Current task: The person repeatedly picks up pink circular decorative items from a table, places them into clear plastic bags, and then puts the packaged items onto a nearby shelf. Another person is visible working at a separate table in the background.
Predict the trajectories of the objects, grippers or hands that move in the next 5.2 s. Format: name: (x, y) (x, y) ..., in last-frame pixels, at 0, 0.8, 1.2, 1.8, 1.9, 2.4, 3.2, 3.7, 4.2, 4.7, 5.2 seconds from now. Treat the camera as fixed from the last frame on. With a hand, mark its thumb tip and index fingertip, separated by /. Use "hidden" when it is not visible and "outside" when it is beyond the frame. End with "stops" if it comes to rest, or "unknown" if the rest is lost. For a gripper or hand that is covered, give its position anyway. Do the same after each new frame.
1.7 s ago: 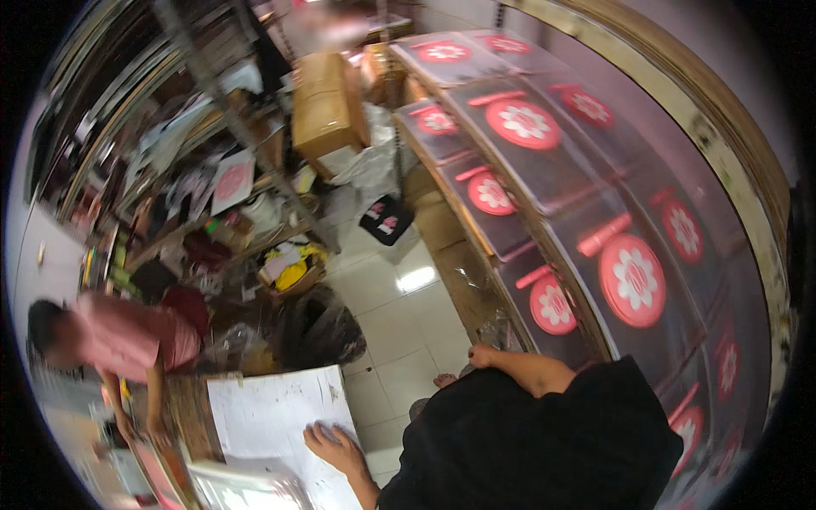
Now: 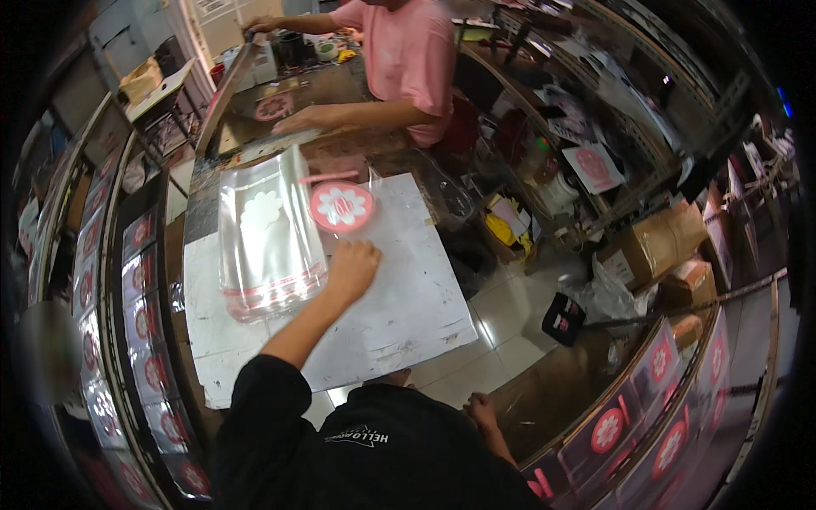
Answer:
clear plastic bag with pink flower print: (342, 210) (502, 319) (647, 349) (663, 489) (655, 497) (644, 503) (660, 498) (672, 490) stops
left hand: (369, 259)/(369, 256) (517, 375)/(530, 357) (517, 332)/(528, 315) (464, 312)/(462, 302) (463, 311)/(459, 302) (462, 309)/(453, 303) (459, 310)/(456, 303) (471, 318)/(474, 309) (419, 332)/(419, 320) (399, 320)/(397, 306) (411, 330)/(409, 315)
right hand: (472, 397)/(471, 393) (530, 341)/(536, 331) (675, 388)/(687, 369) outside outside outside (677, 506)/(686, 505) (659, 324)/(661, 307) (509, 372)/(508, 374) (492, 378)/(493, 378) (489, 390)/(489, 389)

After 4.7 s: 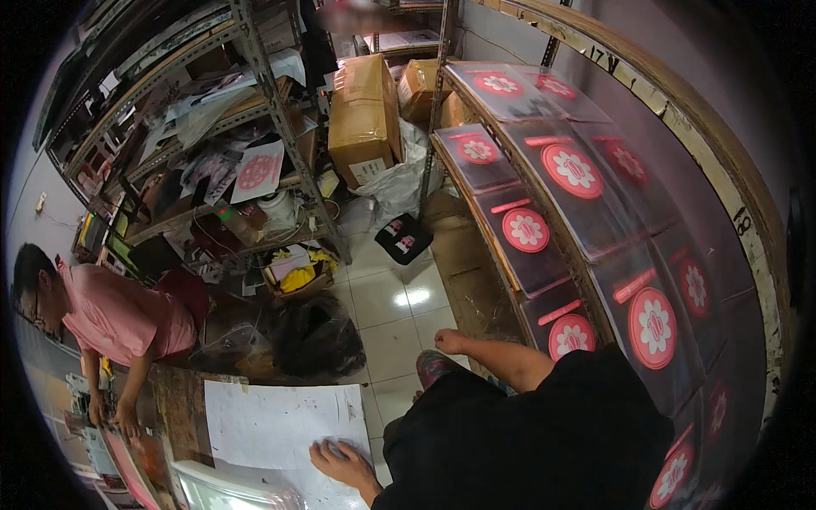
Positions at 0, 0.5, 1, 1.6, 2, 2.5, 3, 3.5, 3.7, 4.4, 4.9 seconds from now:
clear plastic bag with pink flower print: hidden (141, 480) (141, 480) (228, 469) (292, 385) (384, 240) (557, 161) (581, 181) stops
left hand: (339, 445)/(325, 443) (345, 445)/(330, 442) (251, 496)/(227, 507) (279, 458)/(272, 454) (359, 390)/(342, 376) (339, 396)/(320, 383) (330, 403)/(318, 394) stops
right hand: (435, 346)/(437, 342) (447, 350)/(449, 347) (431, 356)/(431, 353) (412, 358)/(408, 355) (347, 372)/(338, 363) (447, 187)/(427, 172) (626, 186)/(634, 170) (633, 222)/(642, 215) (632, 222)/(643, 216) (631, 219)/(639, 216) (640, 215)/(650, 201)

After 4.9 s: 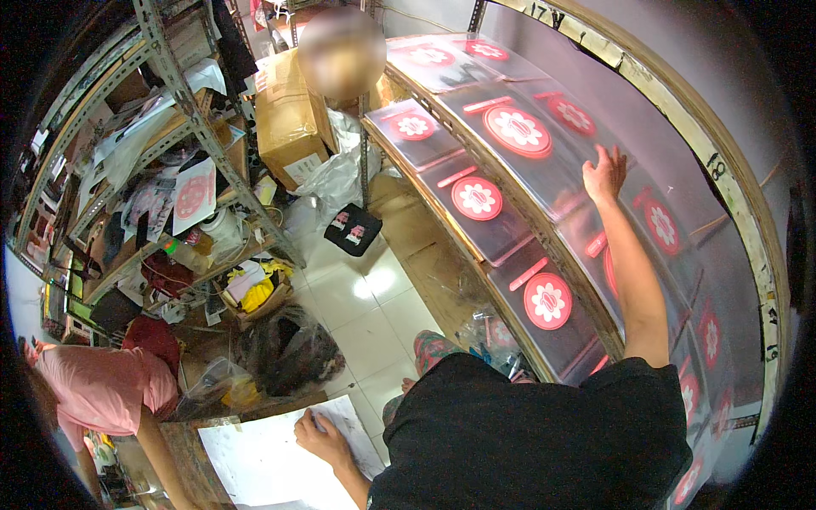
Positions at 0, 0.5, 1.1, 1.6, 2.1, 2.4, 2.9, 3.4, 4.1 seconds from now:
left hand: (319, 417)/(309, 412) (328, 409)/(321, 406) (335, 435)/(321, 434) (327, 457)/(312, 460) (337, 459)/(320, 462) (332, 449)/(315, 455) stops
right hand: (591, 163)/(599, 147) (569, 145)/(568, 134) (337, 244)/(331, 243) (423, 351)/(421, 347) (430, 329)/(431, 326) (414, 321)/(414, 320) (404, 304)/(405, 304) (374, 319)/(372, 318) (368, 324)/(369, 324)

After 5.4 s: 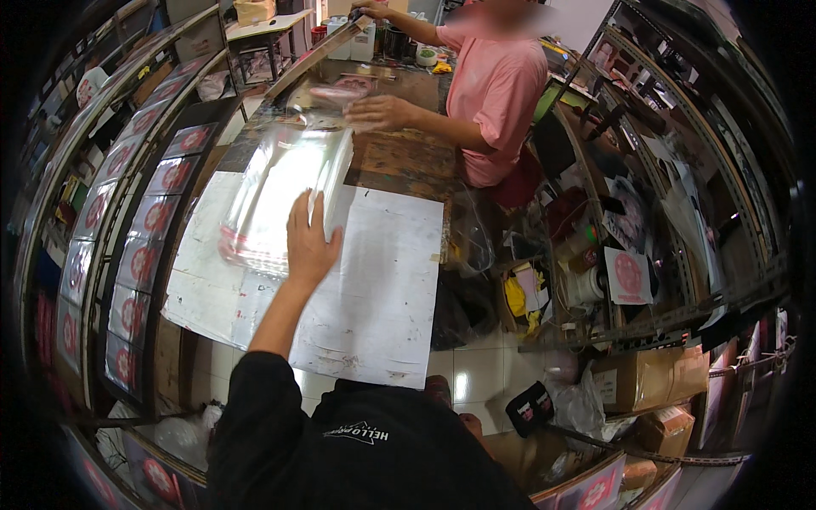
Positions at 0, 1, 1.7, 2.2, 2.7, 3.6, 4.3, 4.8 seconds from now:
clear plastic bag with pink flower print: (342, 94) (484, 284) (666, 423) outside outside outside outside outside
left hand: (335, 229)/(320, 194) (478, 351)/(484, 343) (526, 382)/(534, 373) (435, 394)/(437, 386) (456, 380)/(449, 381) (446, 381)/(441, 382) (458, 389)/(449, 388) (480, 370)/(479, 361)
right hand: (458, 417)/(458, 415) (490, 360)/(496, 340) (656, 446)/(666, 431) unknown

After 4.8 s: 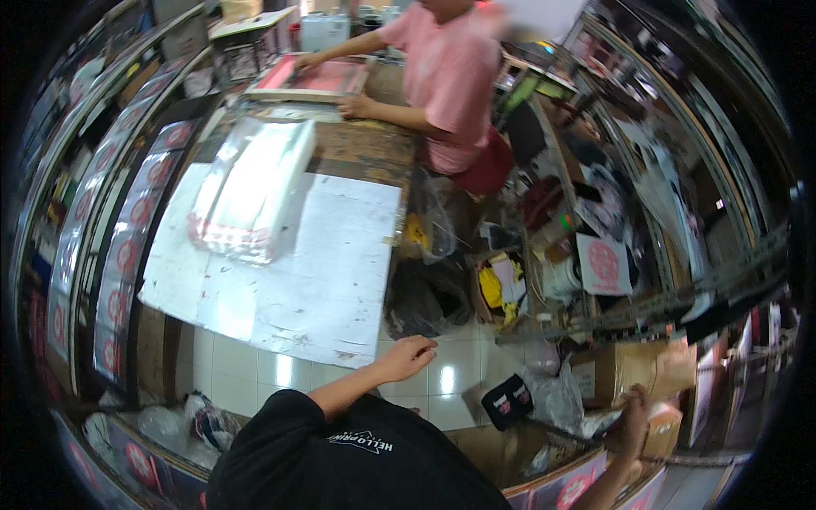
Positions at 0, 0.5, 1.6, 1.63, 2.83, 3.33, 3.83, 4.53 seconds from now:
clear plastic bag with pink flower print: hidden hidden (301, 78) (301, 78) (408, 267) (484, 349) (608, 431) outside
left hand: (432, 355)/(433, 346) (303, 298)/(295, 279) (304, 292)/(296, 272) (301, 286)/(292, 265) (413, 324)/(418, 318) (474, 391)/(474, 381) (476, 389)/(482, 379) (428, 388)/(428, 380)
right hand: (630, 400)/(631, 392) (409, 393)/(410, 390) (433, 390)/(433, 389) (435, 390)/(434, 390) (429, 340)/(432, 319) (488, 377)/(492, 367) (608, 451)/(617, 436) outside

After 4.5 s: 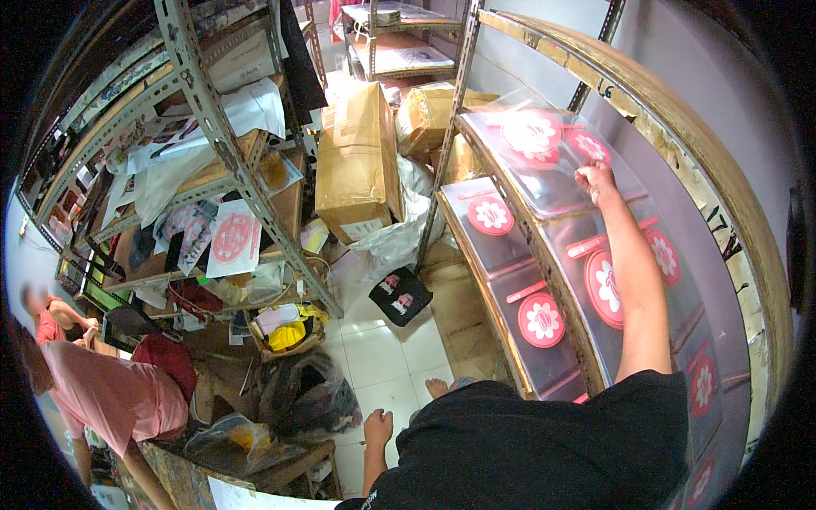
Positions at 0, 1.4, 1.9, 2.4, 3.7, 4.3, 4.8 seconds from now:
clear plastic bag with pink flower print: (537, 143) hidden (531, 174) (531, 174) (531, 174) hidden hidden
left hand: (388, 414)/(382, 411) (371, 420)/(362, 415) (320, 487)/(308, 483) (301, 508)/(287, 509) outside (305, 504)/(291, 508) (305, 503)/(291, 506)
right hand: (577, 168)/(580, 159) (539, 159)/(536, 140) (530, 178)/(524, 167) (375, 338)/(373, 328) (523, 191)/(527, 185) (398, 191)/(392, 185) (427, 374)/(425, 376)

